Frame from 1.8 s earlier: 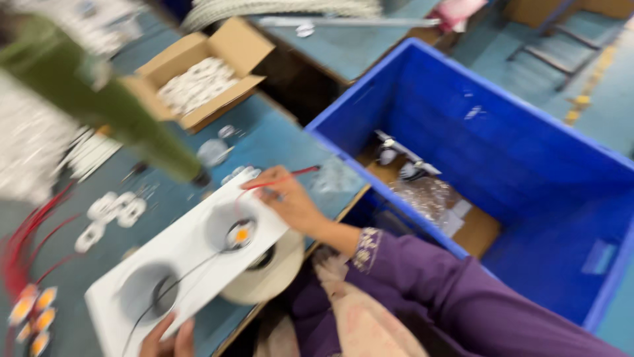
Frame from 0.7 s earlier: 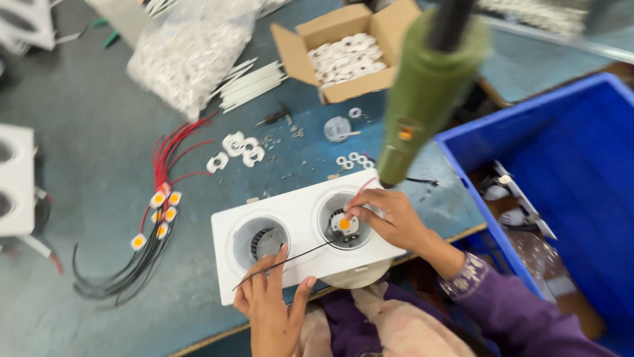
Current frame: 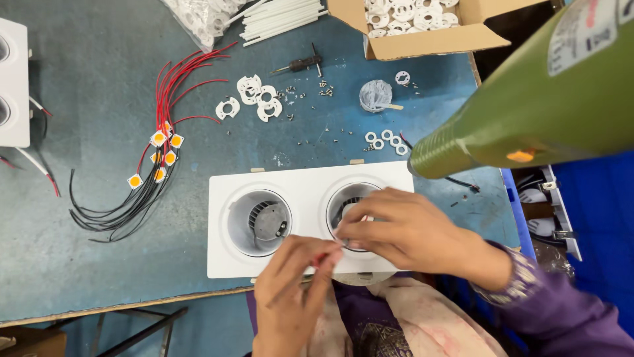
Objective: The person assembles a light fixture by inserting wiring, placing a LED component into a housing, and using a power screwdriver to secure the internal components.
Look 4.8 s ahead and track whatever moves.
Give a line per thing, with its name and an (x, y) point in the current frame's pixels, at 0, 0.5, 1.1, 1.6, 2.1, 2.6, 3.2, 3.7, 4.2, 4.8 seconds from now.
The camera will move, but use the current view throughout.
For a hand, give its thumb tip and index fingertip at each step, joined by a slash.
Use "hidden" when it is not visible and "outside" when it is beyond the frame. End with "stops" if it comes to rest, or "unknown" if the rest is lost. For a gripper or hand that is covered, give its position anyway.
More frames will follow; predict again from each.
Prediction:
white double downlight housing: (309, 220) (306, 245) (302, 233) (297, 227) stops
green power screwdriver: (535, 104) (434, 64) (523, 247) (487, 262) (506, 268) (520, 270) (488, 270) (486, 275) (517, 272) (530, 271)
LED chip with red and black wires: (329, 254) (354, 237) (362, 228) stops
left hand: (329, 254)/(325, 240) (266, 243)/(261, 239) (266, 240)/(262, 235) (270, 237)/(267, 235) (271, 234)/(266, 232) stops
right hand: (363, 250)/(350, 235) (378, 169)/(423, 69) (602, 322)/(490, 215) (443, 257)/(435, 248) (505, 288)/(458, 253) (523, 293)/(469, 253) (409, 293)/(424, 252) (428, 295)/(427, 258) (521, 318)/(456, 252) (551, 317)/(469, 246)

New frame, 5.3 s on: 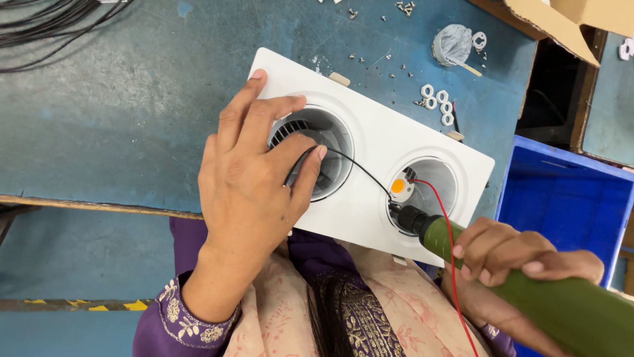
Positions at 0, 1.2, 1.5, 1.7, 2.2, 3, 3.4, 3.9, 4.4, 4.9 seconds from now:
white double downlight housing: (367, 161) (386, 193) (377, 179) (387, 178) (395, 174) (387, 181) (389, 180) (377, 172) (371, 169) (373, 167)
small black cable clamp: (394, 207) (394, 207) (394, 207) (394, 207) hidden hidden (403, 218) (215, 103) (157, 58) (162, 88)
LED chip with red and black wires: (398, 185) (403, 190) (426, 187) (426, 187) (426, 187) (426, 187) (426, 187) (401, 184) (396, 181) (404, 184)
left hand: (317, 151)/(310, 152) (313, 172)/(304, 123) (277, 220)/(274, 157) (302, 313)/(297, 249) (409, 199)/(407, 197) (447, 238)/(460, 231) (405, 236)/(419, 216) (214, 123)/(222, 95) (158, 76)/(156, 52) (178, 76)/(156, 33)
right hand: outside/(541, 268) outside (486, 227)/(495, 193) (453, 216)/(442, 187) (453, 214)/(442, 185) (452, 216)/(441, 187) (457, 216)/(449, 183) (453, 211)/(447, 177) (451, 207)/(444, 173) (454, 209)/(462, 176)

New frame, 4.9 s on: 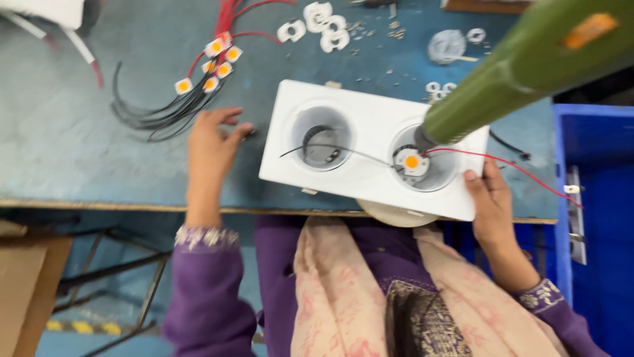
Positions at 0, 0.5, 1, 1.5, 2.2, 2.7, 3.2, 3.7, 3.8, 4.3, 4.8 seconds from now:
white double downlight housing: (372, 149) (368, 155) (369, 159) (369, 159) (359, 152) (360, 166) (361, 166) (362, 166) (362, 166) (365, 164) (360, 166)
LED chip with red and black wires: (412, 162) (412, 168) (416, 173) (432, 196) (410, 171) (405, 167) (404, 168) (404, 172) (403, 172) (405, 171) (407, 168)
left hand: (250, 128)/(239, 110) (386, 207)/(371, 169) (422, 186)/(427, 159) (443, 183)/(453, 164) (408, 213)/(407, 172) (386, 219)/(396, 203) (385, 217)/(396, 203) (388, 218)/(396, 204) (388, 219)/(396, 204) (391, 219)/(399, 202) (389, 222)/(400, 201)
right hand: (466, 173)/(469, 146) (452, 180)/(448, 168) (427, 168)/(429, 159) (433, 177)/(418, 175) (440, 177)/(433, 170) (431, 186)/(422, 177) (422, 193)/(417, 189) (418, 190)/(414, 185) (418, 190)/(414, 186) (416, 191)/(413, 184) (413, 191)/(408, 188)

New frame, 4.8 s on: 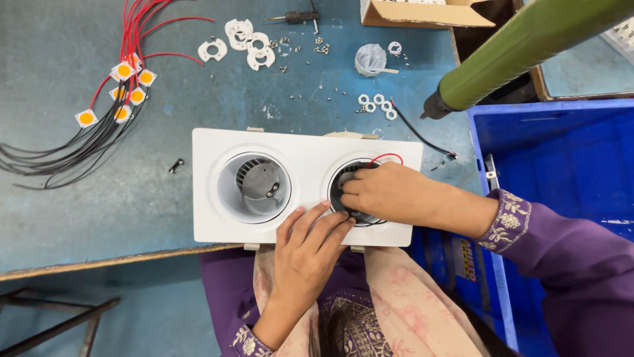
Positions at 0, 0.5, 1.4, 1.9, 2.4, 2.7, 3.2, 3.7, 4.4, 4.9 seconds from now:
white double downlight housing: (305, 188) (304, 191) (302, 191) (305, 188) (307, 171) (308, 182) (314, 178) (319, 159) (314, 175) (317, 153)
LED chip with red and black wires: (353, 184) (350, 184) (348, 186) (349, 189) (355, 178) (355, 194) (357, 181) (363, 175) stops
left hand: (340, 242)/(349, 221) (339, 238)/(348, 221) (337, 239)/(346, 223) (338, 244)/(347, 222) (351, 236)/(352, 207) (345, 243)/(344, 210) (335, 231)/(351, 228) (352, 205)/(372, 209) (348, 214)/(359, 212) (337, 267)/(343, 269)
right hand: (360, 206)/(356, 203) (359, 213)/(353, 206) (355, 209)/(352, 206) (364, 209)/(356, 208) (362, 191)/(348, 182) (371, 187)/(360, 170) (403, 226)/(420, 173) (410, 174)/(390, 156) (403, 204)/(393, 159) (410, 184)/(389, 143)

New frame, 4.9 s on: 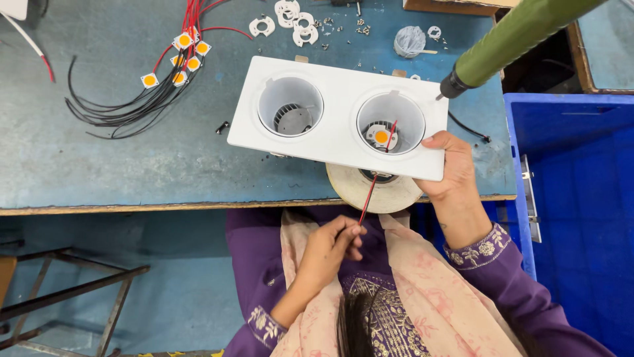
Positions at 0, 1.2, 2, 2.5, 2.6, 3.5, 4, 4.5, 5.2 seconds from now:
white double downlight housing: (341, 117) (329, 145) (346, 94) (333, 87) (334, 83) (335, 81) (339, 78) stops
LED chip with red and black wires: (381, 137) (373, 142) (370, 155) hidden hidden hidden hidden hidden hidden
left hand: (355, 227)/(361, 233) (335, 228)/(327, 215) (392, 155)/(368, 136) (389, 143)/(345, 99) (389, 145)/(350, 105) (402, 157)/(360, 106) (395, 160)/(364, 110) (369, 132)/(360, 107) (371, 133)/(355, 110)
right hand: (426, 142)/(407, 110) (411, 177)/(404, 148) (438, 112)/(424, 108) (379, 123)/(387, 97) (385, 111)/(388, 95) (398, 121)/(392, 95) (390, 126)/(391, 100) (391, 118)/(390, 97) (390, 117)/(392, 97)

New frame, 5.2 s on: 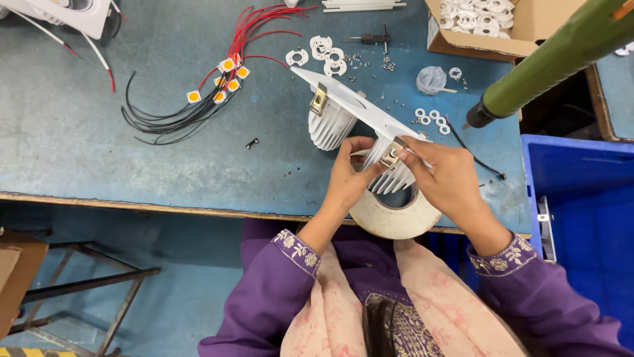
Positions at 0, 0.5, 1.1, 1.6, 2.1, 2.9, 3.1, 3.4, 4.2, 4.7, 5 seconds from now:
white double downlight housing: (361, 119) (371, 126) (371, 155) (364, 170) (361, 168) stops
LED chip with red and black wires: hidden (381, 173) (402, 183) (397, 194) (398, 188) (400, 189) (395, 198) (394, 200) (397, 196) (398, 188) (395, 191)
left hand: (384, 169)/(370, 147) (371, 183)/(365, 174) (372, 217)/(379, 220) (370, 235)/(368, 237) (357, 235)/(357, 223) (374, 227)/(371, 214) (367, 235)/(371, 238) (374, 238)/(372, 256) (358, 269)/(353, 276) (370, 236)/(366, 237) (362, 249)/(357, 247)
right hand: (402, 155)/(405, 139) (414, 179)/(416, 148) (417, 217)/(413, 200) (411, 224)/(402, 210) (413, 222)/(407, 210) (413, 221)/(411, 206) (411, 222)/(408, 207) (412, 223)/(409, 207) (417, 225)/(409, 201) (415, 230)/(404, 203) (411, 239)/(404, 206)

